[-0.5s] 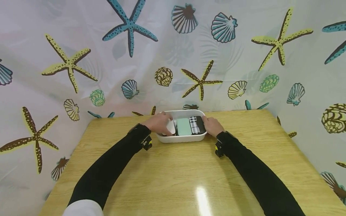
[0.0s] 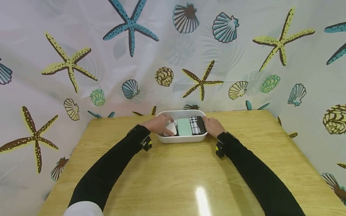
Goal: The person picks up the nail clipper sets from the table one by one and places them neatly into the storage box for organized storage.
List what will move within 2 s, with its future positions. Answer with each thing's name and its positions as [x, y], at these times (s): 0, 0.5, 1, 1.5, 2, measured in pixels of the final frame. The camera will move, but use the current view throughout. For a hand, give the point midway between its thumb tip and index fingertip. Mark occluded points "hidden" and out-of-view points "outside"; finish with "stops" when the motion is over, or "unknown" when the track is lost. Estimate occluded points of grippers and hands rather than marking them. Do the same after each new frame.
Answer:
left hand: [175, 127] [175, 128] [176, 128] [169, 119] [158, 119]

